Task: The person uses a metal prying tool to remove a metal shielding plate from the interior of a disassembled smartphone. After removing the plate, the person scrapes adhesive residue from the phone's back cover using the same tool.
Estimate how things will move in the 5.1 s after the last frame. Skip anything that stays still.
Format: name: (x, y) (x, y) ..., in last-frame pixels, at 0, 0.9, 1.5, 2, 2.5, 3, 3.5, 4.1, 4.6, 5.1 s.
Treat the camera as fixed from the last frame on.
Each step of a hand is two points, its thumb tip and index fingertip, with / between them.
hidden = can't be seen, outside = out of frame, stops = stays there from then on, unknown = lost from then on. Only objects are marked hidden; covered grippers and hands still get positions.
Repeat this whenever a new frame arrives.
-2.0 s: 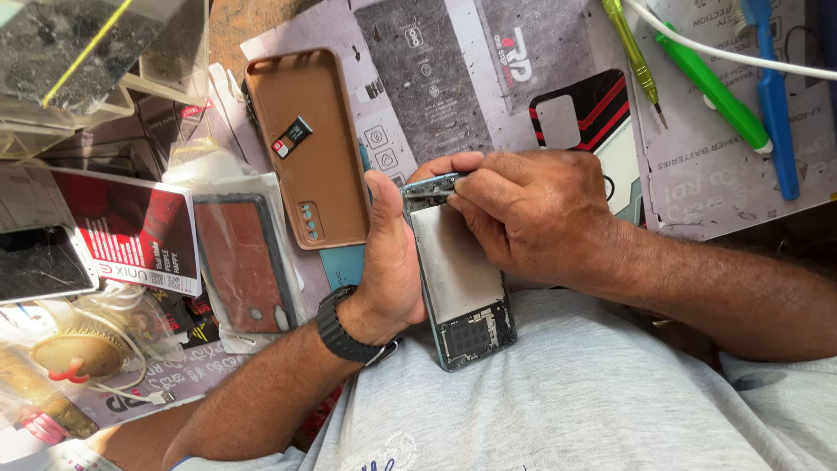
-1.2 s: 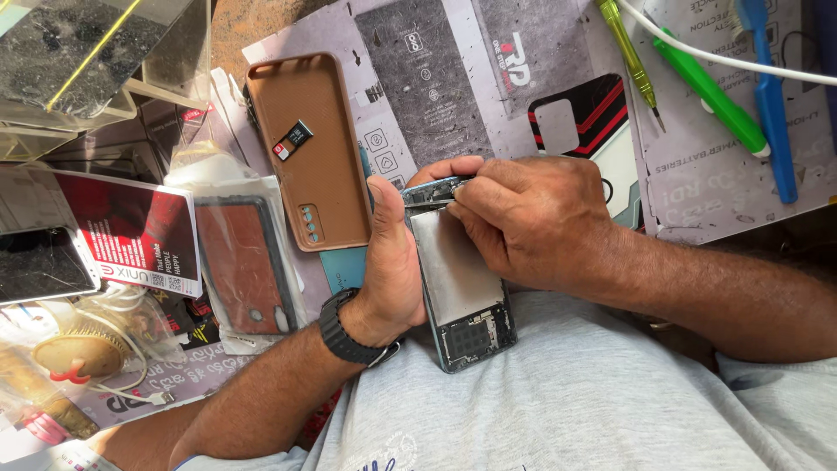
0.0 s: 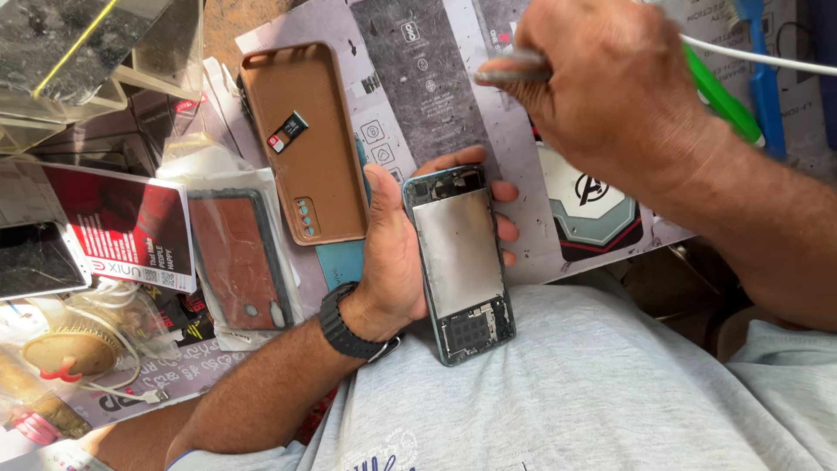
disassembled smartphone: (459, 264) (464, 247) (451, 239) (452, 238) (452, 231) (450, 232) (451, 230) (455, 227) stops
metal tweezers: (521, 73) (455, 221) (438, 213) (433, 217) (429, 214) (434, 206) (432, 206) (427, 223) (427, 217) (442, 185)
left hand: (365, 176)/(482, 160) (390, 175)/(478, 154) (379, 185)/(455, 161) (383, 187)/(457, 150) (381, 185)/(443, 158) (377, 187)/(437, 154) (375, 180)/(437, 151) stops
right hand: (484, 99)/(524, 64) (474, 222)/(469, 207) (451, 226)/(454, 205) (451, 230)/(451, 217) (451, 224)/(451, 214) (447, 218)/(444, 206) (448, 221)/(448, 208) (447, 225)/(447, 212) (453, 219)/(456, 209) (457, 216)/(462, 211)

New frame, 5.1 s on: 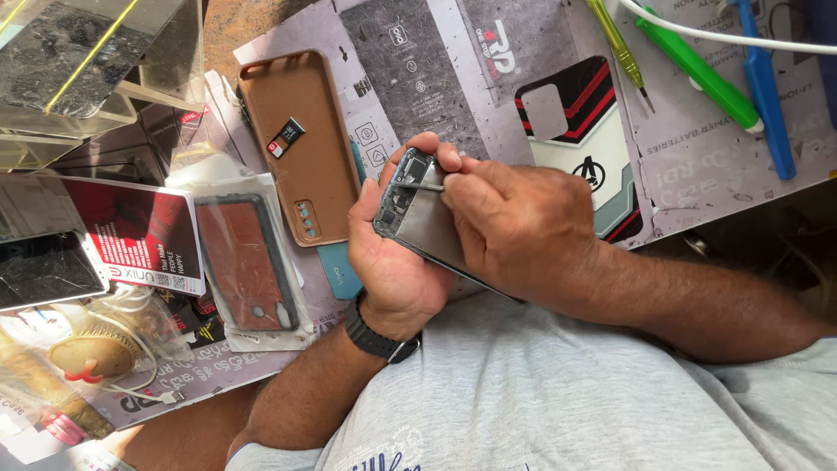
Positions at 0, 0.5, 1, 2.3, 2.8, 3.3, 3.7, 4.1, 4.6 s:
disassembled smartphone: (455, 228) (456, 232) (454, 226) (465, 227) (468, 230) (468, 230) (464, 228) (463, 224) (487, 251)
metal tweezers: (435, 187) (437, 221) (429, 220) (454, 170) (457, 171) (455, 173) (470, 167) (497, 167) (597, 172)
left hand: (370, 185)/(432, 149) (370, 179)/(437, 152) (370, 179)/(441, 153) (370, 180)/(441, 142) (374, 181)/(445, 140) (375, 185)/(444, 139) (375, 190)/(440, 146) (367, 199)/(418, 138) (355, 189)/(409, 228)
right hand: (452, 219)/(457, 215) (443, 224)/(442, 208) (453, 219)/(453, 210) (466, 208)/(469, 200) (474, 186)/(477, 180) (474, 186)/(483, 186) (478, 171)/(488, 172) (486, 188)/(506, 163) (568, 231)/(564, 202)

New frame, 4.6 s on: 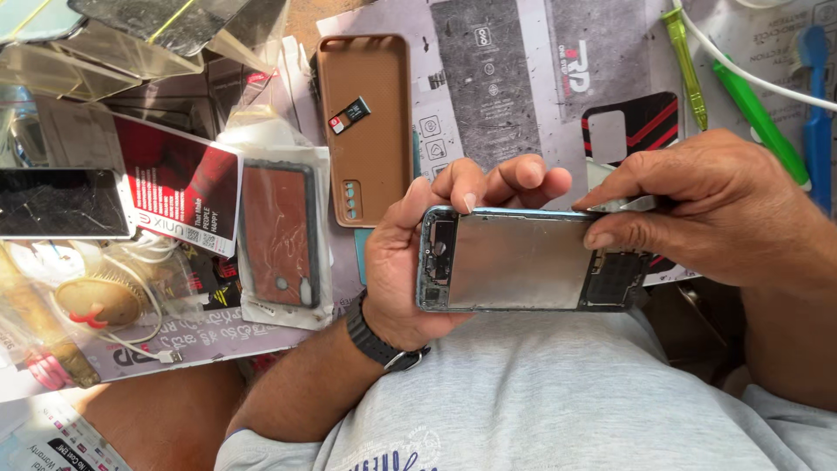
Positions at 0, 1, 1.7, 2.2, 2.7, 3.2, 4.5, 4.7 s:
disassembled smartphone: (526, 260) (464, 220) (458, 223) (461, 222) (446, 210) (516, 172) (287, 15) (156, 28)
metal tweezers: (628, 203) (467, 265) (486, 222) (652, 41) (734, 50) (649, 65) outside outside
left hand: (419, 187)/(468, 225) (423, 194)/(490, 196) (416, 195)/(493, 184) (393, 209)/(506, 172) (378, 220)/(491, 147) (509, 169)/(509, 145) (272, 7)/(280, 16) (272, 42)/(283, 49)
right hand: (597, 254)/(594, 228) (494, 280)/(483, 247) (512, 218)/(505, 190) (659, 64)/(686, 27) (726, 81)/(732, 59) (664, 95)/(671, 78) outside outside

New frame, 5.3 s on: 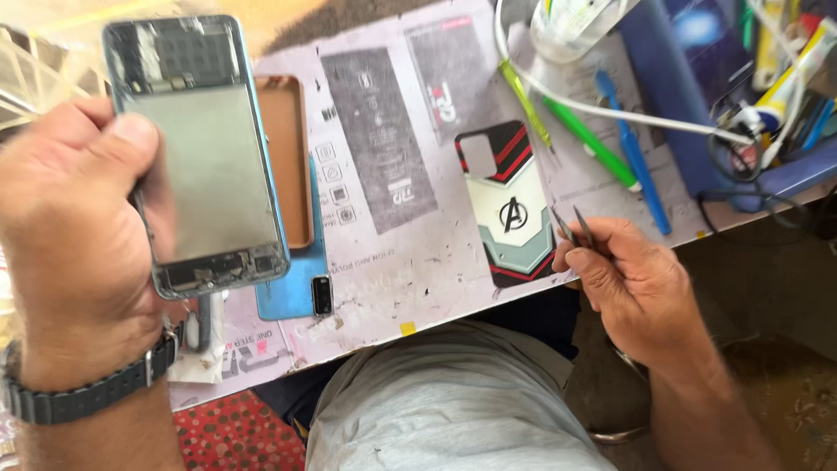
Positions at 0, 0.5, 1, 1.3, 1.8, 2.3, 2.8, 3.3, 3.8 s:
disassembled smartphone: (196, 157) (327, 182) (378, 151) stops
metal tweezers: (575, 233) (459, 192) (425, 136) (428, 138) (396, 154) (380, 206) (370, 214) (348, 210) (224, 151)
brown phone case: (265, 164) (265, 164) (265, 164) (265, 164) (265, 164) (265, 164) (196, 207) (165, 207) (190, 181)
light blue phone back cover: (296, 249) (296, 249) (296, 249) (296, 249) (296, 249) (296, 249) (296, 249) (296, 249) (261, 250)
left hand: (140, 135)/(153, 131) (295, 174)/(291, 171) (302, 147)/(297, 149) (134, 226)/(130, 228) (215, 298)/(128, 294) (217, 286)/(173, 282) (266, 254)/(214, 235) (230, 273)/(215, 269) (230, 272)/(216, 257)
right hand: (576, 251)/(568, 237) (468, 205)/(466, 188) (434, 155)/(434, 133) (439, 153)/(439, 138) (403, 181)/(396, 149) (371, 220)/(359, 184) (366, 228)/(360, 204) (346, 231)/(345, 203) (258, 231)/(203, 107)

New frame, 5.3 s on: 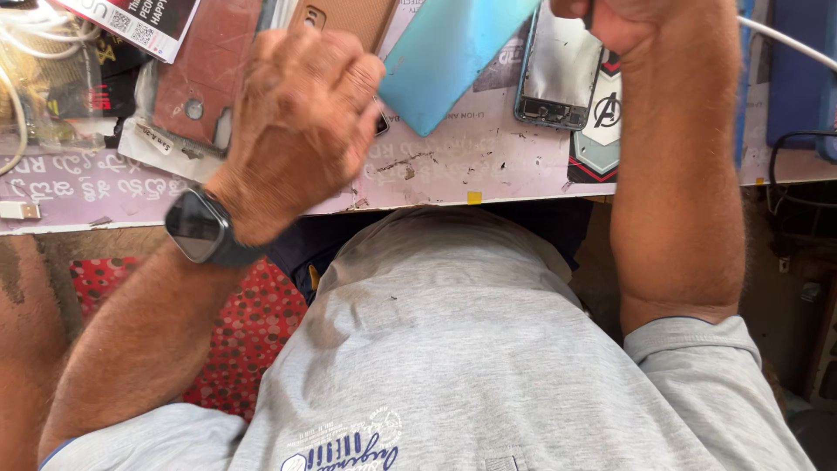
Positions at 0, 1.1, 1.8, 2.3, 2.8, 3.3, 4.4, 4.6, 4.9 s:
disassembled smartphone: (562, 50) (562, 50) (562, 50) (543, 22) (512, 33) (512, 33) (526, 46) (522, 48) (525, 54)
metal tweezers: hidden (513, 28) (602, 17) (588, 44) (565, 30) (512, 39) outside outside outside
black camera lens cover: (381, 123) (356, 147) (330, 140) (395, 104) (475, 59) (475, 54) outside outside outside
left hand: (380, 108)/(373, 71) (350, 158)/(342, 140) (325, 158)/(322, 118) (356, 146)/(393, 135) (464, 25)/outside outside outside (440, 5)/outside (451, 3)/outside

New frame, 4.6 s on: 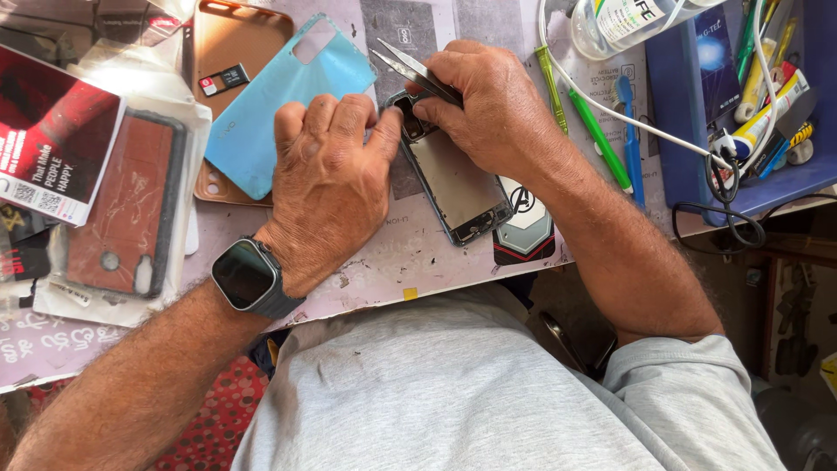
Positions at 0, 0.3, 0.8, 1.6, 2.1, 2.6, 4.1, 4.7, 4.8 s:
disassembled smartphone: (449, 165) (452, 169) (450, 169) (451, 177) (453, 187) (451, 188) (465, 193) (466, 136) (468, 152)
metal tweezers: (424, 77) (418, 95) (447, 98) (472, 96) (455, 131) (456, 128) (473, 210) (514, 141) (511, 143)
light blue phone back cover: (290, 106) (290, 106) (290, 106) (290, 106) (290, 106) (290, 106) (312, 124) (375, 281) (356, 293)
black camera lens cover: (411, 118) (408, 121) (408, 120) (420, 123) (426, 137) (424, 132) (443, 146) hidden hidden
left hand: (375, 146)/(393, 112) (384, 143)/(390, 118) (393, 153)/(382, 140) (384, 162)/(409, 114) (386, 171)/(415, 129) (384, 175)/(418, 128) (331, 151)/(265, 65) (338, 254)/(380, 221) (338, 253)/(372, 234)
right hand: (414, 112)/(420, 94) (410, 126)/(411, 91) (433, 135)/(427, 90) (445, 146)/(460, 85) (437, 156)/(434, 111) (436, 152)/(432, 109) (433, 270)/(488, 188) (494, 153)/(515, 126) (516, 159)/(518, 146)

